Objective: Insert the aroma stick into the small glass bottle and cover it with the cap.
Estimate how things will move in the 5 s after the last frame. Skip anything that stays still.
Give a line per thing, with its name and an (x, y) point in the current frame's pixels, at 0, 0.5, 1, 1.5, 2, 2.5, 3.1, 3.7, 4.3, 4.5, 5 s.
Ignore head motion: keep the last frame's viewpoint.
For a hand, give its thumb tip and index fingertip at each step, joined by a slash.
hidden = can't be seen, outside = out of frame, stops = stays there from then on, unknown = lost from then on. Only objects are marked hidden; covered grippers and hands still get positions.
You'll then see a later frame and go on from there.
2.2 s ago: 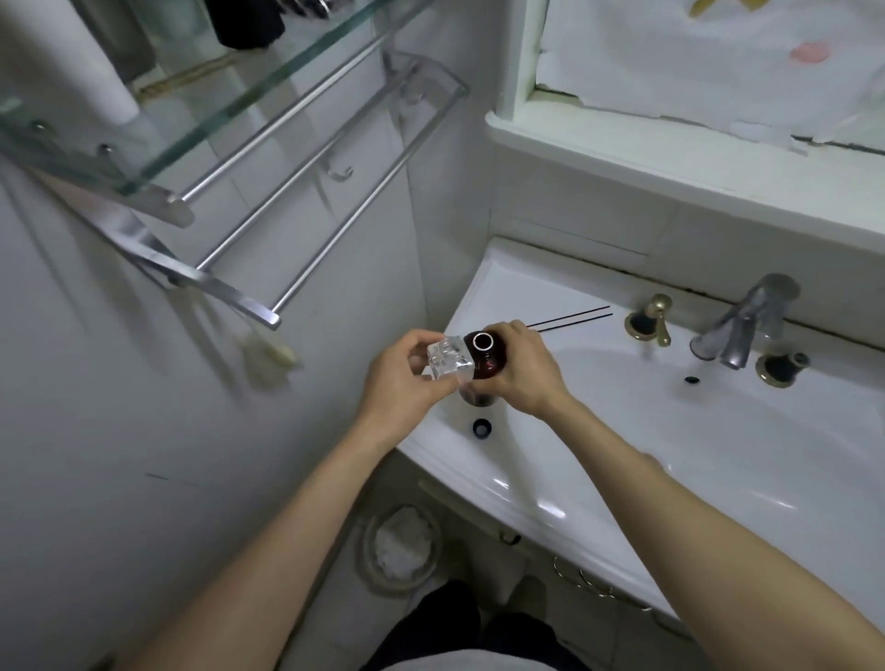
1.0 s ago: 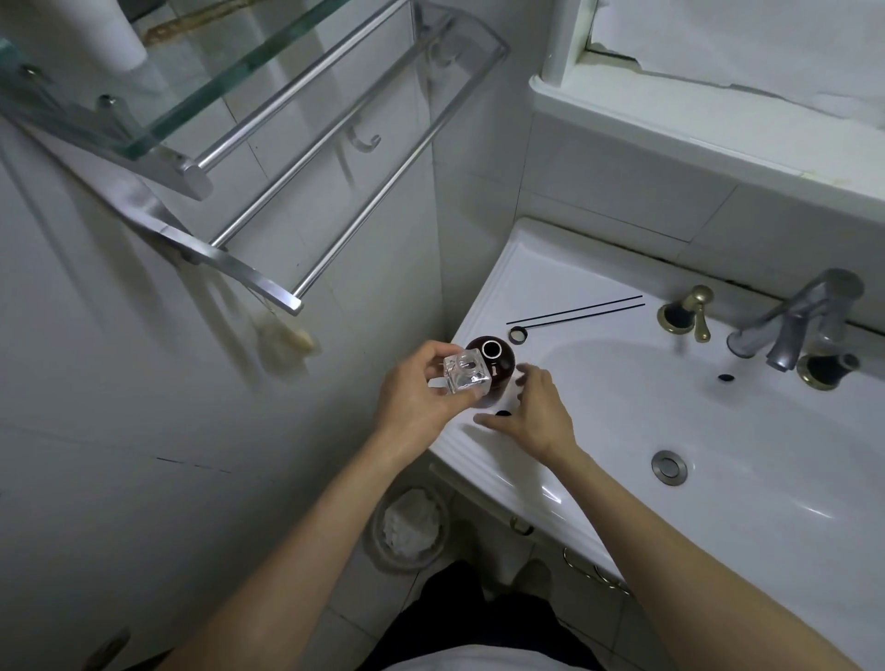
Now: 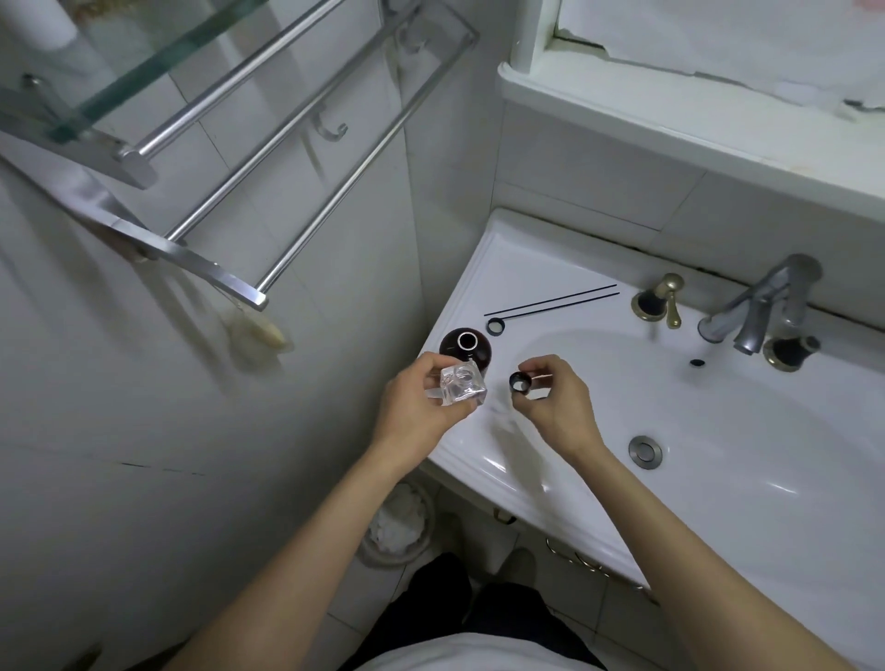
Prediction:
small clear glass bottle: (460, 383) (501, 395) (506, 395) (516, 385) (525, 374) (526, 367) (521, 358) (518, 347) (521, 336) (523, 334) (515, 312)
black ring cap with hole: (520, 382) (538, 384) (535, 386) (541, 374) (547, 363) (550, 355) (542, 348) (541, 334) (544, 319) (545, 315) (526, 293)
left hand: (483, 400)/(463, 370) (517, 413)/(503, 378) (526, 409)/(515, 371) (538, 402)/(531, 367) (539, 392)/(534, 354) (547, 383)/(536, 348) (540, 377)/(530, 342) (537, 366)/(532, 334) (544, 353)/(530, 320) (550, 347)/(530, 318) (538, 322)/(518, 295)
right hand: (516, 396)/(525, 372) (535, 401)/(529, 368) (527, 398)/(527, 372) (512, 379)/(540, 364) (529, 387)/(543, 349) (539, 369)/(567, 354) (526, 364)/(538, 333) (514, 343)/(548, 317) (525, 320)/(552, 318) (522, 322)/(549, 315) (599, 308)/(600, 297)

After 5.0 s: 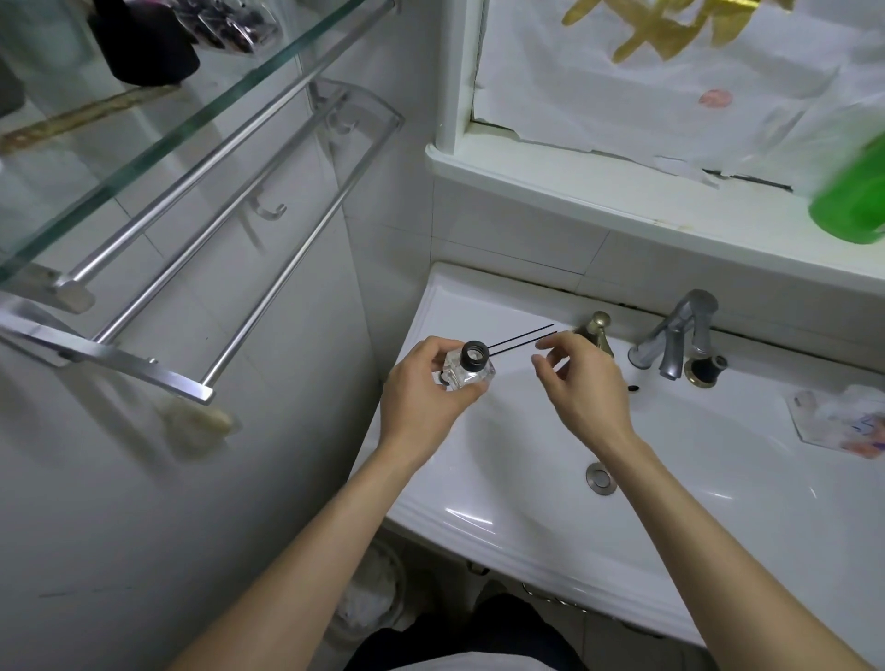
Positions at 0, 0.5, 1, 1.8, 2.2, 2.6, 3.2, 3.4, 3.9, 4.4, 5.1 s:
small clear glass bottle: (466, 369) (471, 341) (472, 307) (464, 305) (464, 306) (476, 303) (477, 326) (483, 328) (500, 325) (506, 322) (508, 315)
black ring cap with hole: (474, 356) (476, 329) (475, 297) (468, 295) (468, 296) (480, 292) (482, 311) (489, 312) (509, 310) (515, 306) (516, 298)
black aroma sticks: (503, 344) (503, 344) (503, 344) (523, 338) (531, 354) (495, 309) (612, 230) (638, 212) (652, 219) (666, 217) (608, 236)
left hand: (488, 377)/(466, 353) (484, 361)/(465, 335) (485, 339)/(466, 308) (478, 334)/(456, 309) (477, 335)/(456, 310) (486, 329)/(468, 303) (486, 343)/(469, 320) (494, 342)/(477, 319) (513, 337)/(491, 317) (519, 334)/(497, 314) (518, 328)/(501, 303)
right hand: (541, 356)/(540, 346) (508, 368)/(512, 372) (492, 358)/(485, 340) (473, 348)/(470, 344) (482, 352)/(476, 347) (497, 314)/(495, 310) (618, 226)/(606, 228) (646, 208)/(635, 206) (661, 216)/(645, 211) (673, 216)/(658, 208) (610, 239)/(597, 230)

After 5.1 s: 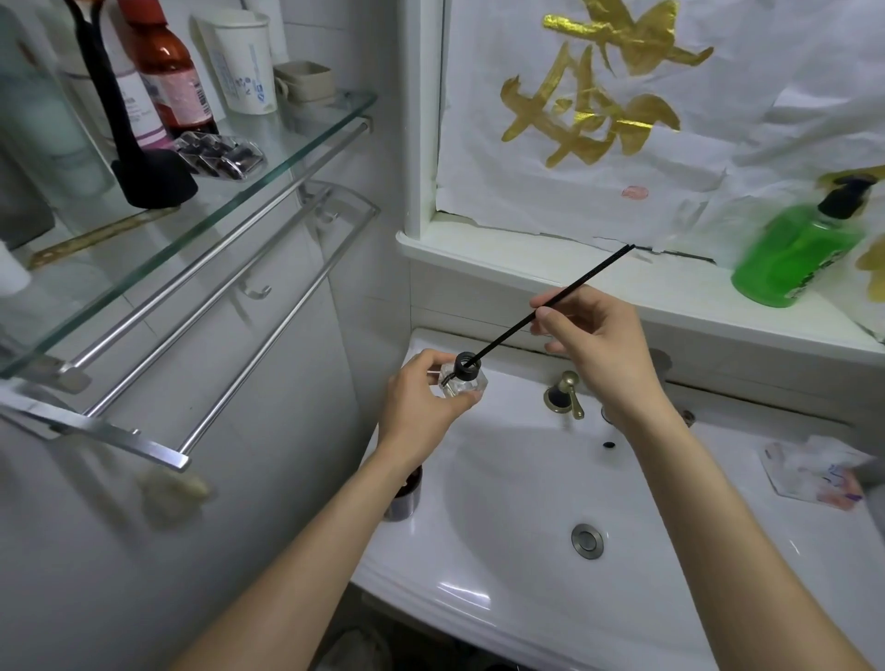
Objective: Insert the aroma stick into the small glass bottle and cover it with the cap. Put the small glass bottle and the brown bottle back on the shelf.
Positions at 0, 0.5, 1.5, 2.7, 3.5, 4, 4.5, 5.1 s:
small clear glass bottle: (460, 380) (443, 377) (415, 407) (398, 441) (398, 442) (398, 442) (398, 442) hidden
brown bottle: (405, 494) (405, 494) (405, 494) (403, 477) stops
black ring cap with hole: (467, 365) (449, 363) (421, 395) (401, 438) stops
solid black screw cap: hidden hidden hidden hidden (429, 441) (436, 456) (404, 459) (395, 458)
black aroma sticks: (542, 310) (510, 323) (473, 362) (435, 409) stops
left hand: (479, 391)/(462, 368) (465, 387)/(445, 366) (439, 433)/(401, 384) (414, 492)/(395, 443) stops
right hand: (546, 312)/(534, 305) (489, 343)/(493, 323) (413, 407)/(423, 393) (405, 447)/(404, 435) (435, 446)/(428, 439) (436, 468)/(434, 446) (409, 474)/(403, 439) (375, 455)/(411, 456)

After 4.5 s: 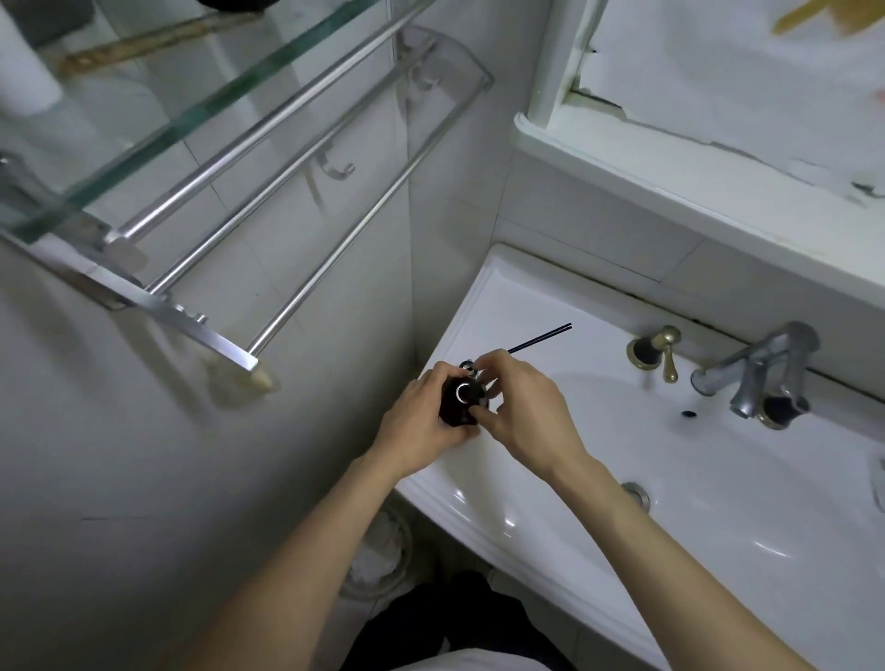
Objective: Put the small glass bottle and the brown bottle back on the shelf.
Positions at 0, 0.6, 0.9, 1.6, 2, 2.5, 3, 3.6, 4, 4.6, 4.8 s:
left hand: (484, 429)/(467, 378) (478, 427)/(464, 376) (472, 427)/(461, 377) (474, 427)/(461, 376) (473, 428)/(461, 377) (477, 428)/(461, 382) (467, 423)/(460, 381) (473, 430)/(457, 387) (469, 426)/(461, 383) (434, 427)/(453, 365) (425, 419)/(445, 371)
right hand: (479, 409)/(478, 372) (446, 383)/(485, 392) (454, 409)/(477, 374) (463, 411)/(488, 394) (461, 413)/(483, 384) (452, 399)/(470, 376) (452, 388)/(472, 382) (445, 389)/(462, 375) (453, 385)/(476, 380) (435, 432)/(474, 395) (433, 430)/(469, 401)

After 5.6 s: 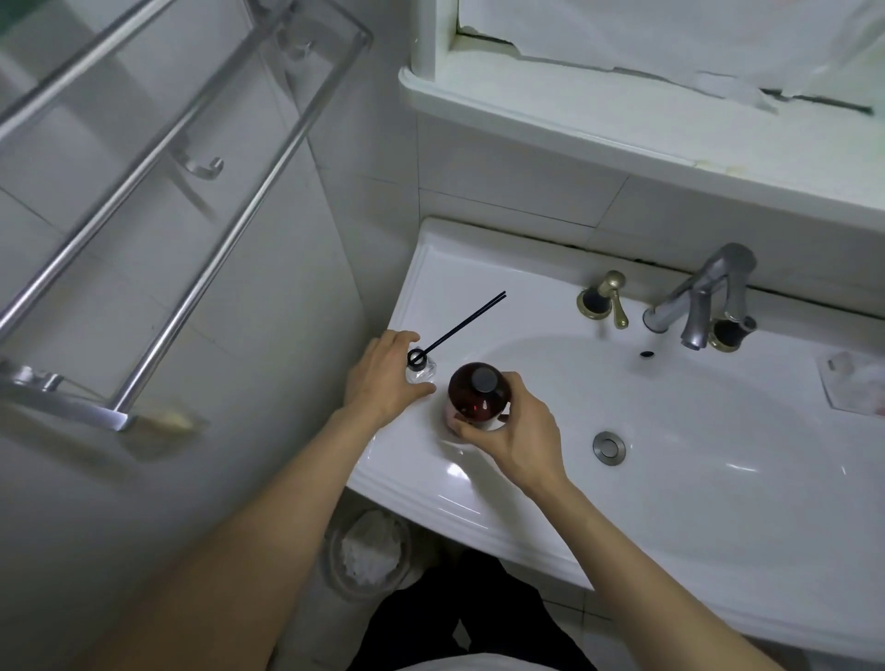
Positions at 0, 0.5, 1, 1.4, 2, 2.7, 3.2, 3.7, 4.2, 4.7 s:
small clear glass bottle: (419, 368) (417, 362) (424, 295) (430, 166) hidden hidden hidden hidden hidden hidden
brown bottle: (477, 397) (493, 389) (511, 306) (555, 168) outside outside outside hidden hidden hidden
black ring cap with hole: (416, 358) (414, 355) (415, 274) (424, 94) hidden hidden hidden hidden hidden hidden
solid black screw cap: (484, 379) (504, 367) (532, 266) (588, 49) hidden hidden outside hidden hidden hidden
black aroma sticks: (460, 327) (457, 327) (469, 200) outside hidden hidden hidden hidden hidden hidden
left hand: (434, 389)/(414, 339) (431, 361)/(414, 344) (443, 279)/(416, 262) (477, 119)/(428, 91) unknown
right hand: (453, 422)/(485, 388) (469, 413)/(501, 374) (489, 335)/(529, 288) (524, 195)/(578, 124) outside unknown

